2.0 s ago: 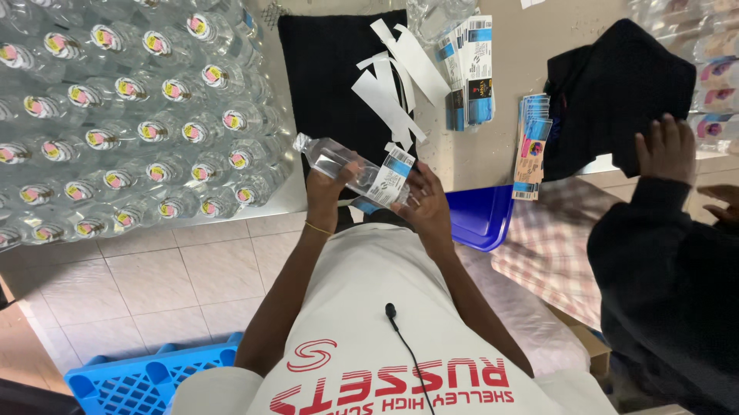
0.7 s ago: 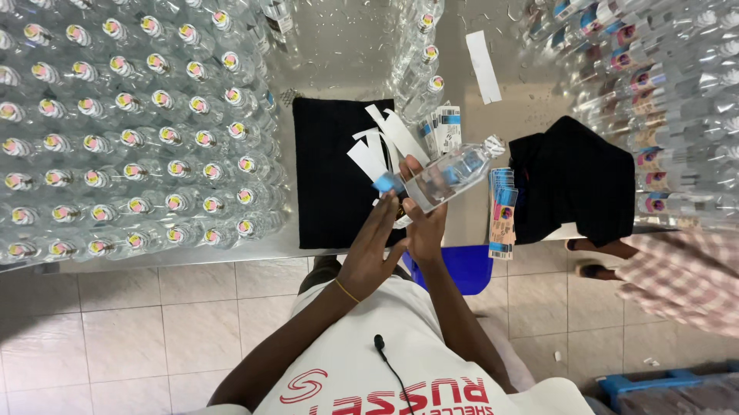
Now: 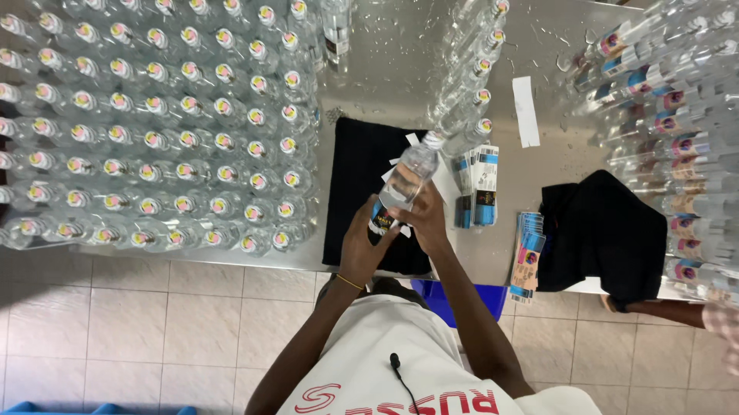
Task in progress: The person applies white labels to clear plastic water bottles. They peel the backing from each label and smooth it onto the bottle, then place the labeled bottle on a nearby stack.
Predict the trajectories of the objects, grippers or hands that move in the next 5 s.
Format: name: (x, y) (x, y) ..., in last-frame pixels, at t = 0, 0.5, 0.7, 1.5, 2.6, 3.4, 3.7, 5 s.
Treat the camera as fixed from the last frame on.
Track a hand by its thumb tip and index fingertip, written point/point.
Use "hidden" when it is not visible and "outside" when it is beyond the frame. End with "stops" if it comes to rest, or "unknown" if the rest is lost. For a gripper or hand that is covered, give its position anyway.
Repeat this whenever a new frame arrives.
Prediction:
clear plastic water bottle: (406, 184) (338, 54) stops
clear plastic water bottle: (464, 138) (464, 138) (464, 138) (468, 136) (423, 210) (458, 242) stops
blue and white printed label: (383, 217) (336, 81) (337, 70) stops
blue and white printed label: (486, 184) (486, 184) (486, 184) (486, 184) (500, 184) (449, 220) (445, 223) (443, 218)
left hand: (399, 229)/(375, 195) (380, 226)/(362, 195) (387, 227)/(367, 197) (420, 174)/(412, 143) (399, 209)/(385, 198) (427, 207)/(432, 209) (425, 215)/(423, 206) (408, 200)/(406, 194)
right hand: (383, 214)/(409, 164) (328, 72)/(350, 39) (338, 123)/(343, 106) (453, 138)/(486, 121) (508, 179)/(510, 179) (437, 221)/(456, 205) (435, 227)/(446, 214) (496, 245)/(518, 230)

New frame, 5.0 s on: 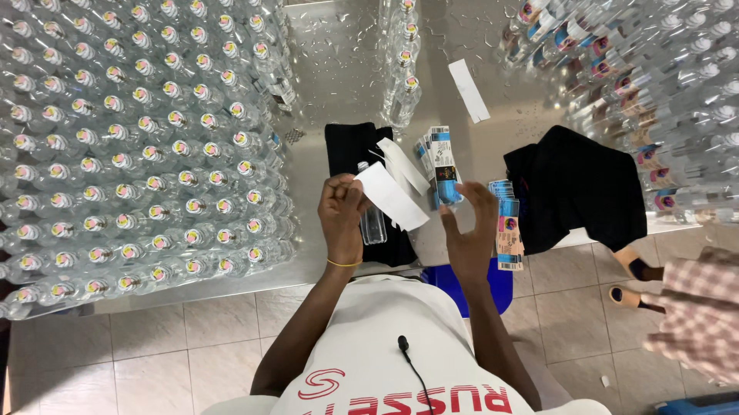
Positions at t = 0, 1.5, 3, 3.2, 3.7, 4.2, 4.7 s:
blue and white printed label: (391, 196) (405, 214) (414, 230) (434, 216) (454, 192) (451, 197) (441, 197)
white backing paper strip: (391, 196) (405, 214) (416, 230) (437, 216) (456, 193) (451, 198) (440, 199)
left hand: (356, 187)/(353, 183) (387, 207)/(388, 196) (390, 212)/(390, 187) (413, 228)/(409, 194) (393, 222)/(379, 200) (383, 211)/(377, 187) (360, 206)/(355, 172)
right hand: (442, 207)/(456, 187) (392, 216)/(407, 186) (435, 229)/(439, 206) (456, 225)/(472, 200) (483, 208)/(518, 184) (476, 212)/(527, 177) (491, 221)/(504, 201)

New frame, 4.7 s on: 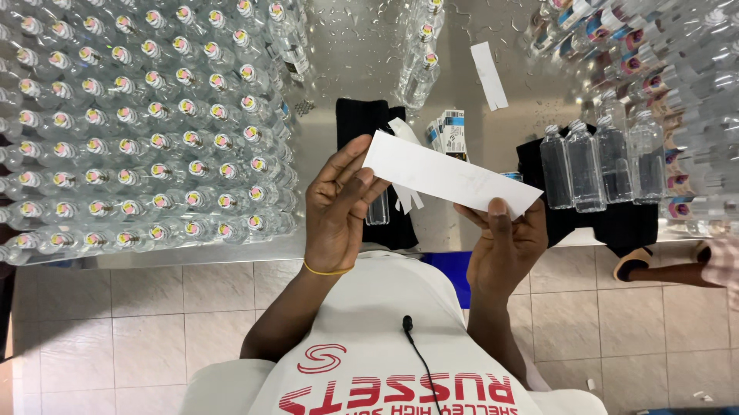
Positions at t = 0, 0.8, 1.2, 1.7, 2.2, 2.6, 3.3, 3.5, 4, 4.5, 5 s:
blue and white printed label: (450, 176) (403, 139) (389, 129) (413, 165) (400, 173) (413, 186) (416, 197) (414, 199) (407, 168) (416, 199) (440, 215)
white backing paper strip: (450, 176) (403, 139) (389, 129) (413, 165) (399, 172) (412, 185) (415, 194) (413, 197) (404, 167) (415, 199) (435, 213)
left hand: (366, 175)/(364, 139) (314, 148)/(301, 103) (302, 136)/(291, 106) (385, 162)/(375, 138) (390, 173)/(382, 159) (404, 177)/(396, 153) (407, 185)/(407, 145) (410, 186)/(410, 149) (372, 165)/(366, 143) (418, 175)/(410, 153) (440, 215)/(439, 186)
right hand: (501, 205)/(516, 185) (476, 178)/(467, 145) (461, 166)/(456, 126) (389, 168)/(399, 149) (397, 183)/(402, 169) (412, 181)/(412, 171) (415, 187)/(413, 176) (418, 182)/(415, 178) (438, 179)/(435, 182) (429, 192)/(432, 177) (442, 202)/(442, 193)

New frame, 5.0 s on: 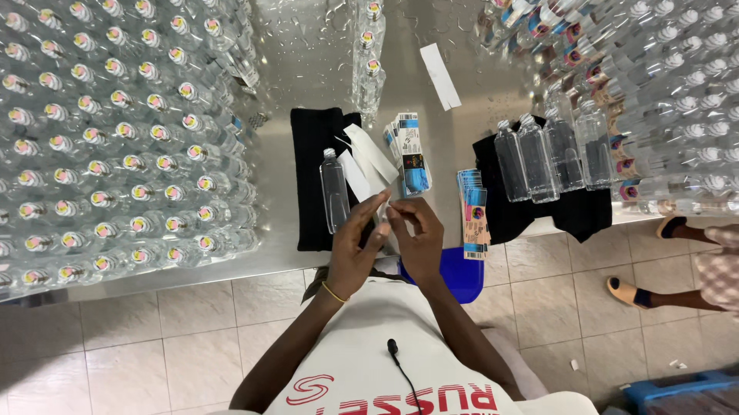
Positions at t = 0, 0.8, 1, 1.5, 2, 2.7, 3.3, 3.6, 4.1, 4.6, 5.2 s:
blue and white printed label: (388, 225) (458, 208) (480, 227) (359, 183) (329, 190) (328, 211) (335, 214) (336, 214) (340, 217) (341, 218) (347, 225)
white backing paper strip: (386, 222) (360, 175) (365, 152) stops
left hand: (386, 225)/(384, 196) (325, 150)/(332, 147) (361, 124)/(349, 123) (359, 198)/(353, 185) (315, 190)/(310, 188) (330, 230)/(324, 186) (323, 220)/(327, 225) (327, 216)/(324, 224) (331, 218)/(327, 223) (333, 221)/(328, 225) (312, 215)/(313, 210)
right hand: (390, 212)/(391, 202) (503, 221)/(499, 220) (501, 227)/(498, 223) (368, 177)/(357, 171) (350, 210)/(338, 209) (329, 210)/(338, 211) (348, 212)/(352, 211) (344, 209)/(348, 212) (344, 212)/(349, 212) (348, 213)/(352, 215) (339, 230)/(360, 217)

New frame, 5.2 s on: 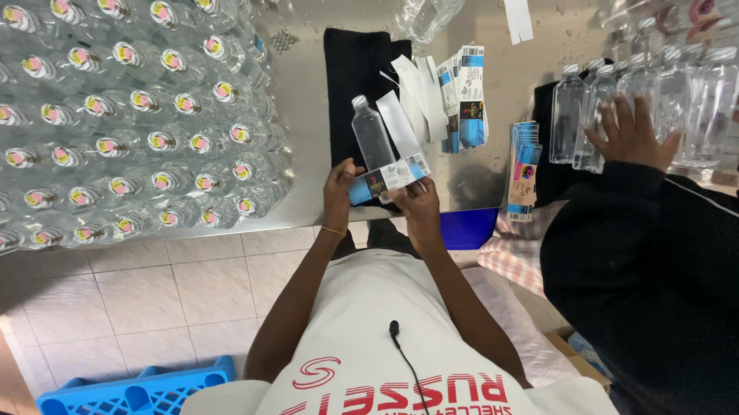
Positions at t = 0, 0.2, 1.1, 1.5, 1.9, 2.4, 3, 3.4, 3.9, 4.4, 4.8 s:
clear plastic water bottle: (376, 146) (365, 165) (396, 152) (416, 135) (387, 132) outside (253, 1) stops
clear plastic water bottle: (436, 21) (436, 21) (436, 21) (436, 21) (436, 21) (436, 21) (436, 21) (431, 8) (364, 122) (381, 161) (380, 164)
blue and white printed label: (389, 180) (387, 197) (386, 199) (364, 135) (360, 171) (305, 32) (278, 38) (259, 41) (259, 41) (259, 41) hidden
blue and white printed label: (471, 97) (471, 97) (471, 97) (471, 97) (471, 97) (471, 97) (471, 97) (467, 97) (485, 96) (421, 142) (378, 157)
left hand: (352, 166)/(350, 159) (370, 161)/(362, 152) (396, 177)/(361, 119) (384, 196)/(360, 158) (381, 174)/(356, 131) (354, 192)/(337, 170) (380, 108)/(374, 95) (450, 16)/outside (371, 109)/(333, 85) (386, 121)/(366, 105) (351, 127)/(347, 123)
right hand: (388, 190)/(409, 174) (390, 214)/(418, 177) (381, 194)/(394, 145) (367, 167)/(398, 111) (358, 169)/(373, 123) (285, 4)/outside (453, 77)/(456, 65) (473, 95)/(482, 90) (499, 100)/(494, 97) (425, 170)/(409, 149) (404, 166)/(390, 177)

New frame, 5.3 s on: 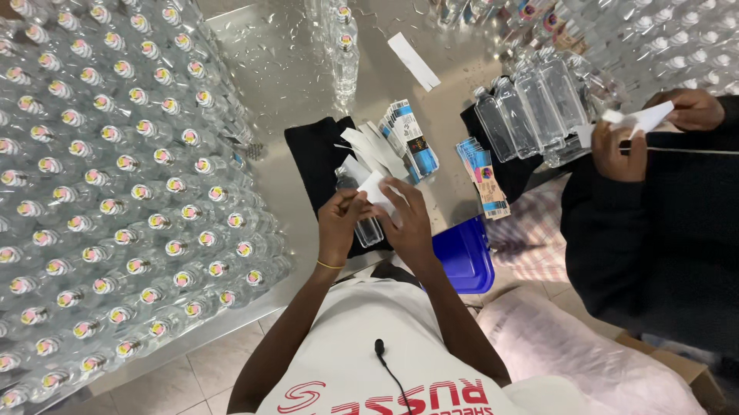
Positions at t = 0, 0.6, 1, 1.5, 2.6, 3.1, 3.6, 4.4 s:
blue and white printed label: (381, 196) (396, 199) (408, 202) (428, 190) (378, 213) (400, 214) (407, 221) (398, 219)
left hand: (363, 194)/(365, 195) (375, 191)/(379, 187) (384, 189)/(388, 184) (412, 209)/(404, 189) (360, 230)/(343, 204) (367, 241)/(359, 217) (384, 225)/(378, 210) (382, 214)/(372, 202)
right hand: (374, 205)/(381, 184) (383, 202)/(388, 183) (406, 197)/(415, 176) (450, 179)/(464, 181) (373, 237)/(371, 201) (393, 239)/(401, 203) (404, 225)/(403, 217) (388, 212)/(381, 209)

